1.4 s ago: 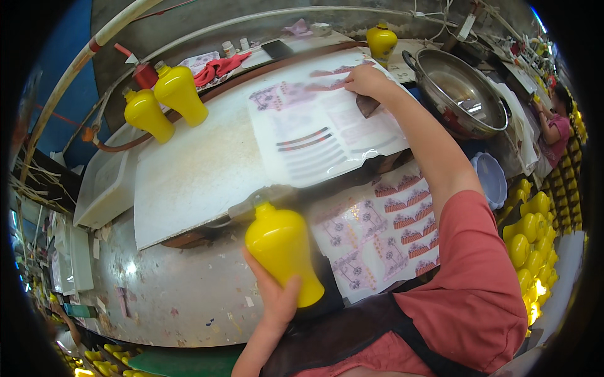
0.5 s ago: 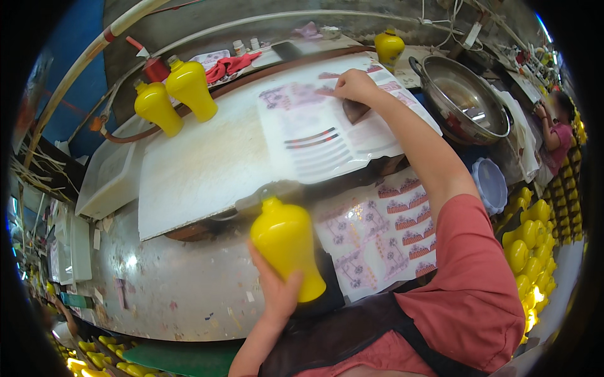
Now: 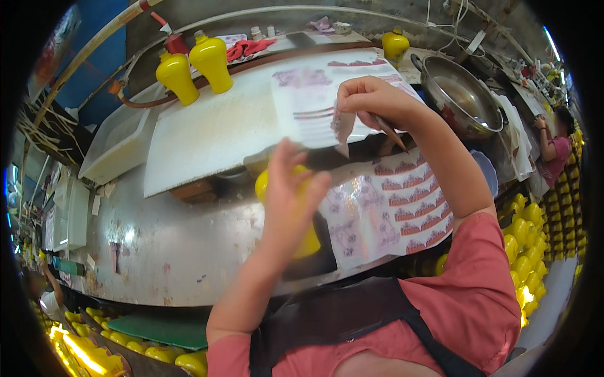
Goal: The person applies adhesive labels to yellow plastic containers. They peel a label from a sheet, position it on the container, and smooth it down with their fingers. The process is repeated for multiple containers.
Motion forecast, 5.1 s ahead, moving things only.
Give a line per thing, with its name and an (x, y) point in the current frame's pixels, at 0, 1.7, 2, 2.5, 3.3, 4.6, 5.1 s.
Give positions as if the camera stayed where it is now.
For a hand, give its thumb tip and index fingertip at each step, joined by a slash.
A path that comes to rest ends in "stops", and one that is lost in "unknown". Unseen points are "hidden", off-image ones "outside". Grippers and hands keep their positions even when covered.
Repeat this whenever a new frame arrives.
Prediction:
pink patterned label strip: (342, 127) (296, 275) (298, 247) (298, 247) (303, 248) (307, 248) (304, 244)
flat brown scraper: (390, 132) (388, 265) (381, 248) (375, 244) (340, 264) (348, 258) (337, 269)
left hand: (318, 179)/(289, 143) (265, 279)/(260, 238) (264, 254)/(257, 233) (261, 251)/(257, 233) (296, 238)/(268, 211) (287, 242)/(270, 214) (291, 236)/(271, 209)
right hand: (343, 108)/(348, 114) (335, 277)/(335, 275) (339, 241)/(343, 237) (334, 233)/(342, 234) (308, 242)/(315, 190) (328, 222)/(318, 192) (313, 239)/(315, 195)

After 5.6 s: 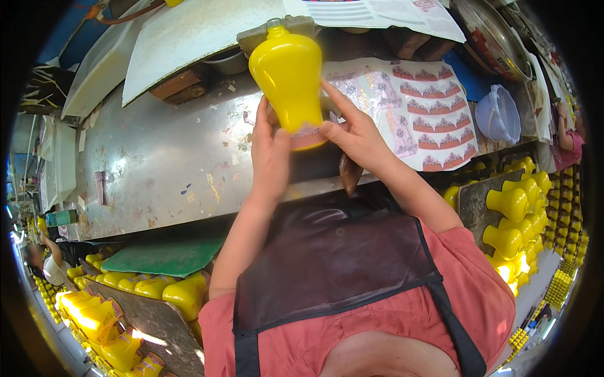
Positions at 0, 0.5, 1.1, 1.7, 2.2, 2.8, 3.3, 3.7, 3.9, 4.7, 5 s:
pink patterned label strip: (306, 138) (307, 140) (310, 139) (305, 138) (305, 136) (309, 130) (309, 129) (304, 133) (305, 132) (311, 129) (316, 123)
flat brown scraper: (350, 173) (348, 173) (318, 106) (332, 104) (331, 129) (335, 161) (337, 184) (304, 126) (312, 139) (332, 174) (333, 173)
left hand: (288, 124)/(266, 93) (293, 129)/(266, 96) (294, 133)/(266, 96) (270, 135)/(266, 107) (305, 165)/(286, 131) (304, 159)/(286, 125) (307, 159)/(281, 125) (307, 164)/(285, 130) (308, 164)/(284, 132) (310, 165)/(284, 130) (311, 158)/(286, 126)
right hand: (318, 127)/(324, 77) (323, 129)/(326, 85) (325, 124)/(318, 105) (342, 113)/(340, 89) (337, 128)/(334, 107) (328, 164)/(332, 114) (327, 153)/(330, 114) (316, 127)/(304, 114) (301, 142)/(282, 135) (308, 139)/(326, 79) (309, 135)/(329, 72)

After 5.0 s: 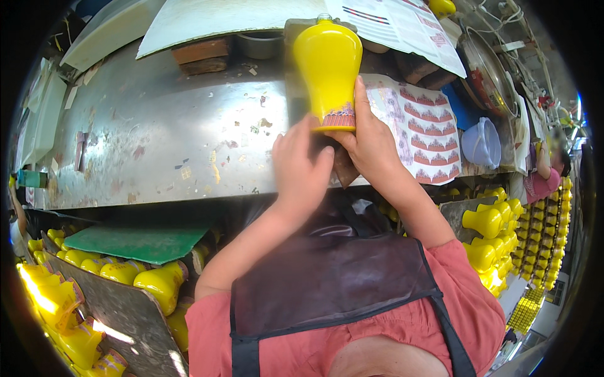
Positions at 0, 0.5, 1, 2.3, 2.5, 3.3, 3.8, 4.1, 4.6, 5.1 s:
pink patterned label strip: (338, 119) (338, 120) (342, 117) (325, 127) (333, 124) (337, 127) (321, 128) stops
flat brown scraper: (345, 168) (348, 167) (357, 168) (365, 163) (372, 164) (357, 158) (359, 171) (360, 180) (362, 143) (362, 166)
left hand: (325, 151)/(307, 116) (332, 138)/(323, 116) (335, 156)/(317, 117) (330, 132)/(312, 77) (328, 135)/(306, 76) (333, 132)/(299, 83) (324, 130)/(314, 79) (325, 138)/(312, 82) (323, 136)/(302, 86) (311, 120)/(293, 82)
right hand: (329, 128)/(359, 76) (327, 125)/(359, 78) (338, 121)/(356, 74) (342, 124)/(348, 101) (349, 124)/(348, 123) (355, 118)/(352, 114) (349, 158)/(338, 121) (359, 139)/(357, 104) (347, 94)/(349, 88) (341, 117)/(336, 92)

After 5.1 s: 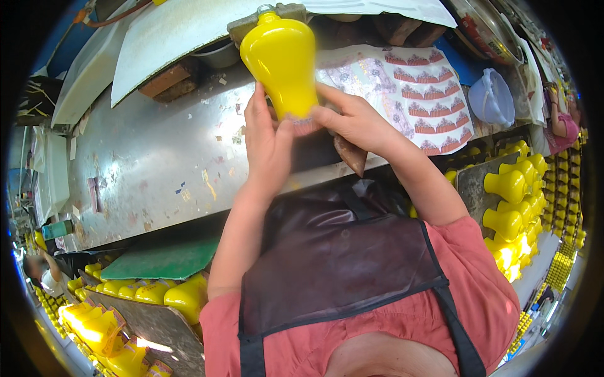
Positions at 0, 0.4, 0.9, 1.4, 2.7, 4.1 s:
left hand: (286, 119)/(256, 85) (286, 113)/(256, 83) (280, 112)/(256, 82) (286, 115)/(257, 83) (289, 114)/(259, 83) (305, 126)/(262, 93)
right hand: (314, 109)/(307, 80) (307, 110)/(305, 84) (308, 106)/(304, 84) (306, 107)/(305, 82) (305, 106)/(304, 84) (297, 123)/(284, 113)

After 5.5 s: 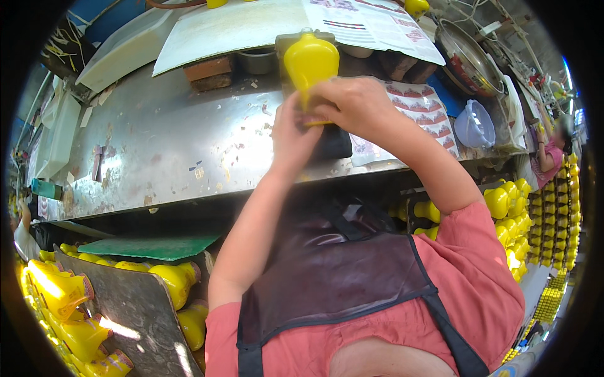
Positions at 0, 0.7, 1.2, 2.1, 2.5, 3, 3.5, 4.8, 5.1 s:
flat brown scraper: (316, 104) (320, 113) (341, 125) (347, 107) (341, 109) (335, 135) (331, 140) (349, 100) (342, 98)
left hand: (321, 123)/(300, 91) (321, 121)/(298, 90) (318, 128)/(306, 89) (318, 128)/(289, 91) (320, 134)/(305, 87) (315, 131)/(303, 88) (308, 131)/(309, 84) (321, 125)/(290, 87) (326, 133)/(295, 84)
right hand: (322, 103)/(320, 91) (329, 105)/(337, 95) (343, 117)/(347, 107) (343, 115)/(341, 102) (339, 110)/(336, 101) (341, 128)/(339, 113) (339, 131)/(338, 120) (350, 97)/(346, 85) (337, 104)/(338, 92)

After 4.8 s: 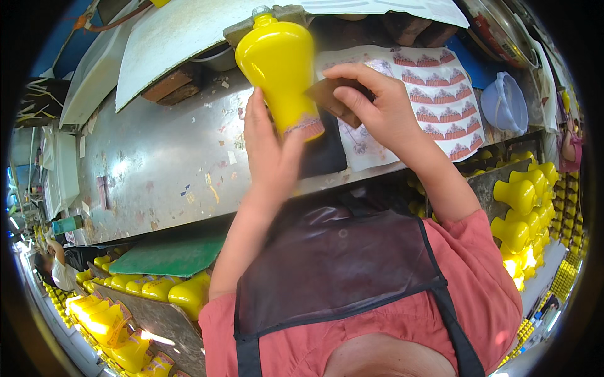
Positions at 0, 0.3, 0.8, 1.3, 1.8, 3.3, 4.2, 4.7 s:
flat brown scraper: (335, 99) (321, 105) (318, 106) (316, 107) (343, 166) (345, 109) (319, 132) (316, 152)
left hand: (305, 132)/(257, 90) (315, 135)/(261, 88) (310, 131)/(262, 84) (308, 131)/(260, 79) (301, 124)/(259, 92) (310, 130)/(268, 90) (304, 131)/(292, 87) (287, 123)/(275, 79)
right hand: (336, 95)/(329, 76) (316, 114)/(313, 99) (315, 108)/(299, 99) (326, 108)/(316, 94) (308, 119)/(307, 95) (339, 89)/(327, 87) (324, 132)/(328, 111) (326, 135)/(329, 116)

